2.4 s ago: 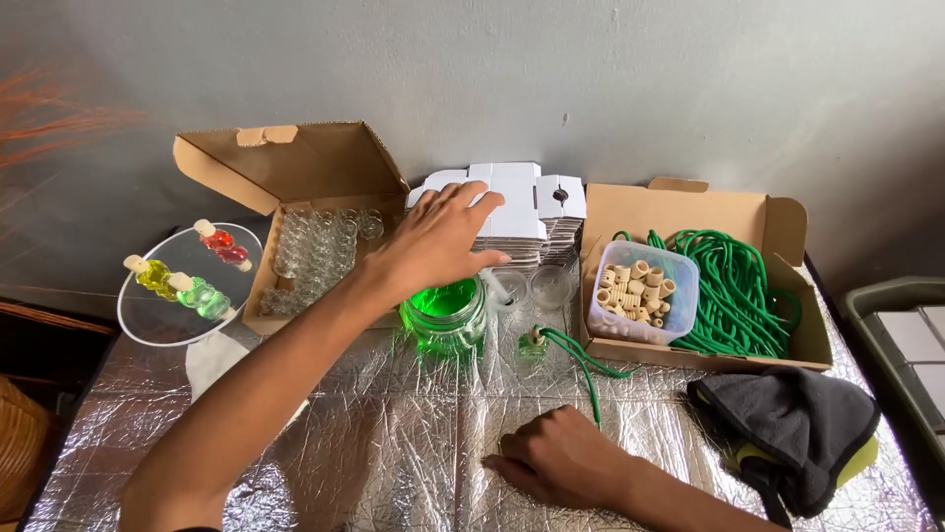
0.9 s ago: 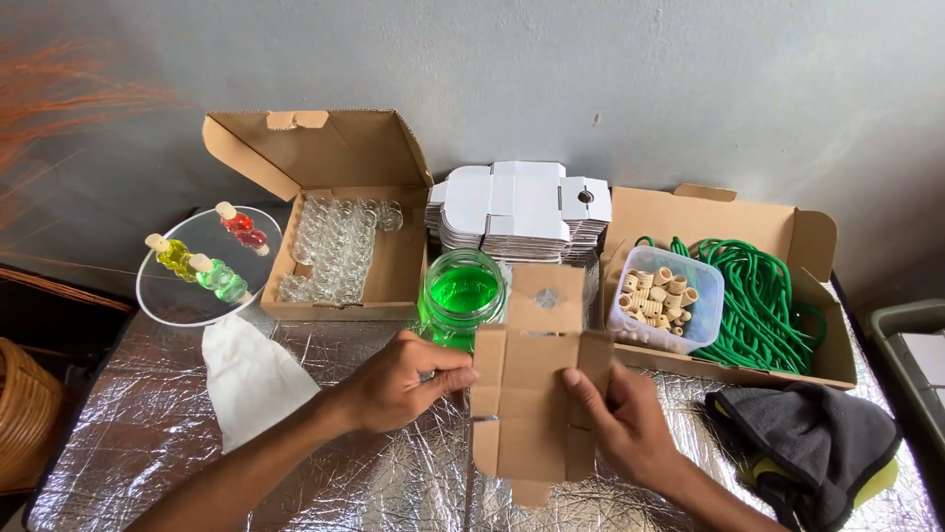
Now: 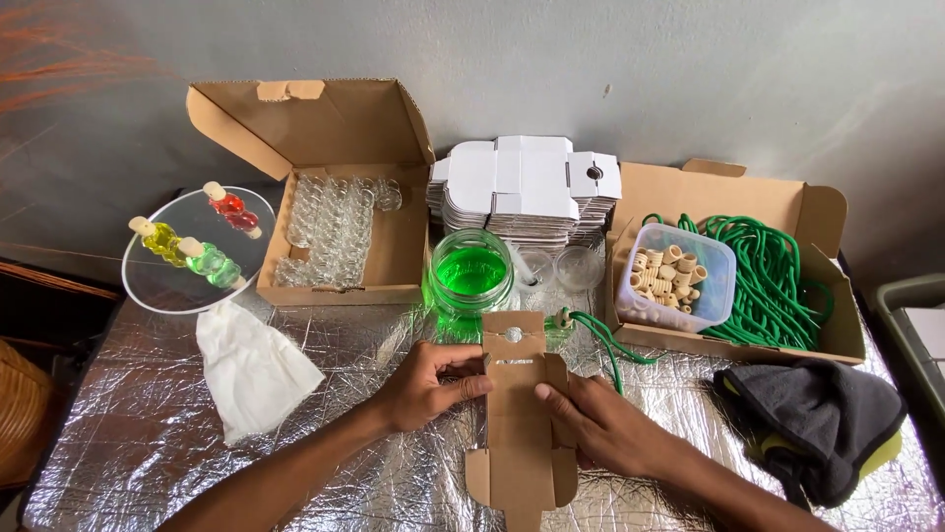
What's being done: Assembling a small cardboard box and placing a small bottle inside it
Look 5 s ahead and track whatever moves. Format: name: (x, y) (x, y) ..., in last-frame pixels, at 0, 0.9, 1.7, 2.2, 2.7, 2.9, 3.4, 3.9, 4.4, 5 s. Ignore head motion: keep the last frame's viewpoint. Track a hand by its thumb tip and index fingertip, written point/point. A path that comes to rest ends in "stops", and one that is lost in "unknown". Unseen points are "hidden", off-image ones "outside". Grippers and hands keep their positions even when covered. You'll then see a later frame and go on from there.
small white and brown folding cardboard box: (520, 411) (508, 407) (511, 431) (499, 445) (514, 452) (519, 462) (509, 483) (527, 491) (529, 465) (523, 445)
left hand: (491, 386)/(500, 371) (480, 381)/(487, 360) (488, 379)/(491, 369) (491, 389)/(499, 382) (483, 392)/(501, 393) (488, 416)/(499, 408) (486, 424)/(499, 418) (482, 449)/(491, 446) (494, 428)/(513, 409) (494, 419)/(504, 370)
right hand: (538, 391)/(573, 439) (555, 370)/(537, 350) (567, 372)/(552, 357) (531, 398)/(527, 378) (543, 403)/(519, 388) (544, 409)/(519, 396) (525, 450)/(517, 409) (526, 447)/(514, 423) (533, 418)/(526, 391) (537, 396)/(533, 373)

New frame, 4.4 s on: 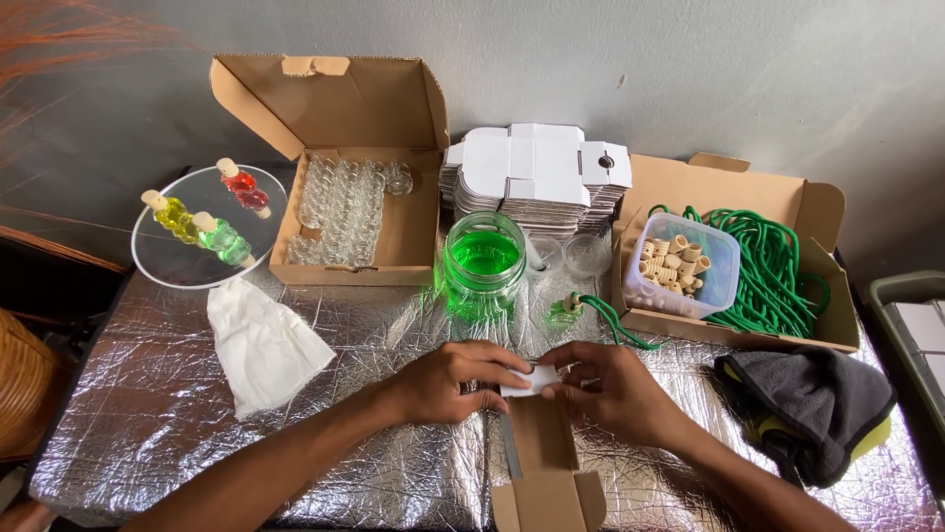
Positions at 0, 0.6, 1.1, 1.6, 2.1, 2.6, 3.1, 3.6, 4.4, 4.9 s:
small white and brown folding cardboard box: (540, 442) (535, 424) (534, 421) (545, 430) (550, 436) (551, 437) (533, 447) (515, 427) (542, 377) (541, 393)
left hand: (507, 406)/(527, 388) (508, 397)/(517, 351) (518, 397)/(520, 348) (525, 412)/(530, 363) (527, 420)/(528, 370) (524, 425)/(521, 373) (495, 475)/(529, 383) (454, 445)/(506, 362) (509, 438)/(506, 336) (509, 450)/(535, 389)
right hand: (545, 397)/(537, 372) (550, 376)/(545, 355) (534, 379)/(534, 356) (533, 387)/(537, 370) (530, 388)/(537, 374) (532, 382)/(537, 372) (533, 391)/(545, 385) (545, 398)/(527, 408) (559, 402)/(549, 402) (579, 365)/(542, 337)

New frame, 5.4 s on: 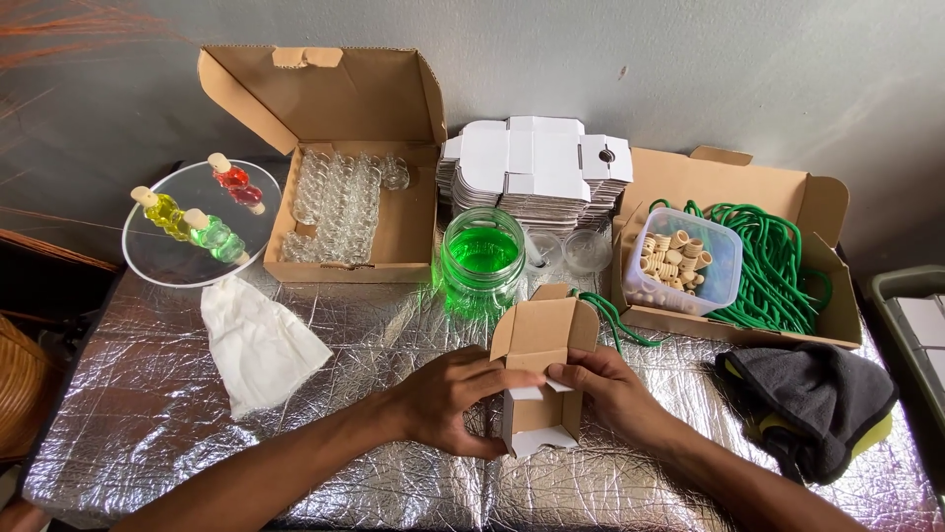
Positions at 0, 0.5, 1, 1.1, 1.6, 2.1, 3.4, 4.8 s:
small white and brown folding cardboard box: (542, 381) (543, 375) (533, 372) (532, 371) (533, 362) (542, 350) (533, 357) (537, 379)
left hand: (508, 452)/(535, 380) (508, 452)/(540, 365) (496, 452)/(537, 369) (498, 451)/(535, 366) (510, 443)/(503, 318) (509, 401)/(509, 327) (507, 406)/(485, 302) (503, 410)/(517, 352)
right hand: (552, 373)/(527, 362) (559, 355)/(532, 370) (566, 373)/(539, 327) (570, 382)/(547, 327) (567, 362)/(550, 371) (580, 350)/(585, 385) (538, 416)/(594, 320) (550, 413)/(537, 333)

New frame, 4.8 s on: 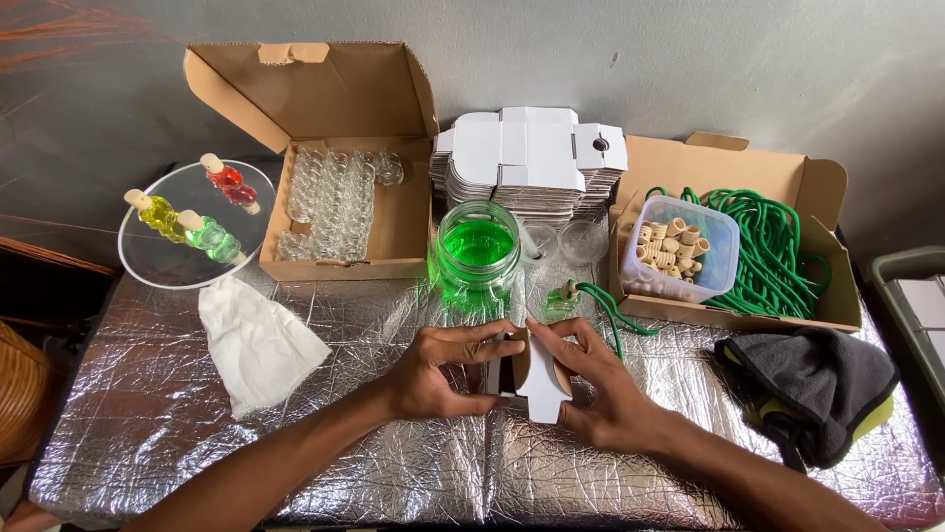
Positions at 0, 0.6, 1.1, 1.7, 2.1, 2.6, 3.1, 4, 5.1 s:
small white and brown folding cardboard box: (533, 369) (524, 360) (526, 353) (519, 353) (516, 340) (512, 332) (513, 332) (512, 326) (506, 319)
small glass bottle with wooden cap and green cord: (560, 299) (560, 299) (560, 299) (560, 299) (560, 299) (560, 299) (563, 307) (568, 320) (521, 375)
left hand: (500, 401)/(513, 343) (494, 402)/(480, 322) (501, 404)/(498, 345) (502, 398)/(504, 334) (504, 379)/(502, 337) (501, 376)/(497, 341) (502, 376)/(508, 326) (505, 394)/(513, 329) (529, 419)/(518, 347)
right hand: (548, 403)/(532, 324) (549, 399)/(584, 334) (541, 403)/(549, 327) (542, 392)/(558, 326) (538, 379)/(540, 322) (572, 340)/(562, 327) (580, 328)/(561, 298) (581, 327)/(582, 305) (551, 374)/(549, 362)

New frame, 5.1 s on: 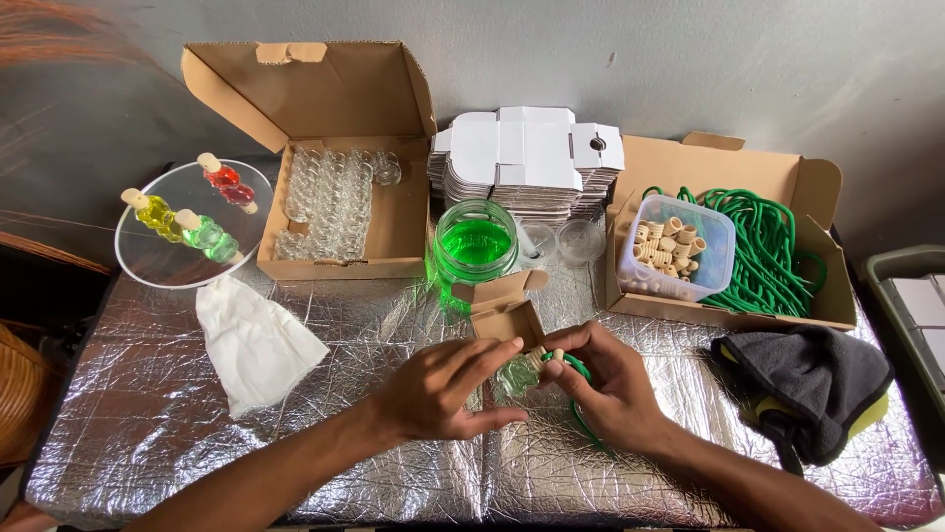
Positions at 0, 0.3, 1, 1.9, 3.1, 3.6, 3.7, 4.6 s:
small glass bottle with wooden cap and green cord: (520, 372) (514, 364) (510, 382) (511, 387) (519, 430) (516, 427) (516, 429) (513, 394)
left hand: (528, 417)/(516, 345) (511, 387)/(509, 340) (486, 382)/(518, 355) (491, 397)/(520, 360) (511, 461)/(541, 409) (506, 438)/(530, 421) (507, 434)/(522, 425) (506, 420)/(516, 362)
right hand: (549, 372)/(547, 360) (551, 370)/(546, 361) (546, 386)/(528, 371) (552, 389)/(542, 386) (561, 366)/(537, 349) (553, 442)/(503, 387) (554, 459)/(500, 390) (546, 400)/(533, 345)

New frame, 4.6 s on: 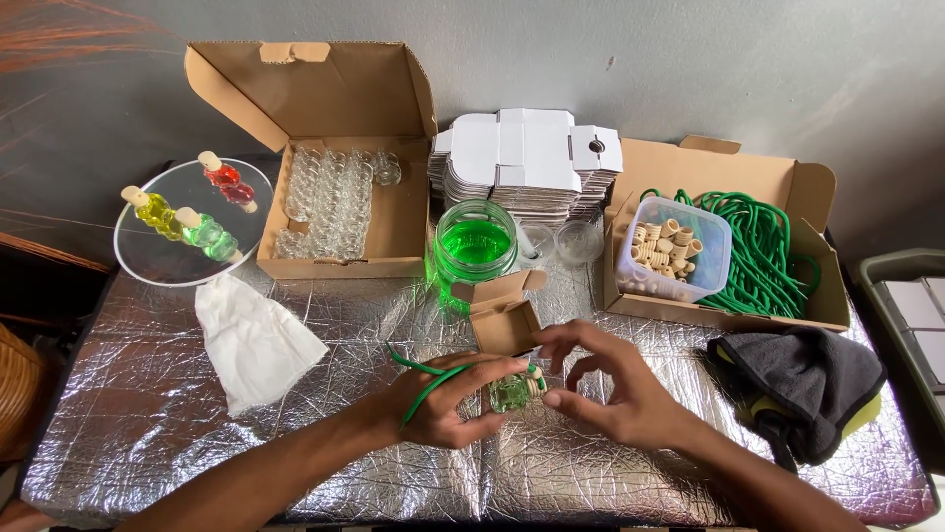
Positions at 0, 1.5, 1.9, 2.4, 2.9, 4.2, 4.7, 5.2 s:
small glass bottle with wooden cap and green cord: (514, 392) (502, 337) (500, 337) (501, 345) (498, 344) (512, 353) (513, 348) (512, 344)
left hand: (506, 418)/(517, 360) (509, 360)/(510, 311) (502, 352)/(502, 308) (479, 329)/(493, 312) (504, 358)/(513, 327) (500, 366)/(524, 333) (503, 367)/(519, 327) (507, 369)/(528, 365)
right hand: (546, 398)/(533, 343) (518, 346)/(519, 319) (522, 346)/(509, 311) (525, 342)/(518, 320) (521, 342)/(519, 330) (541, 352)/(542, 328) (551, 345)/(550, 304) (532, 387)/(522, 336)

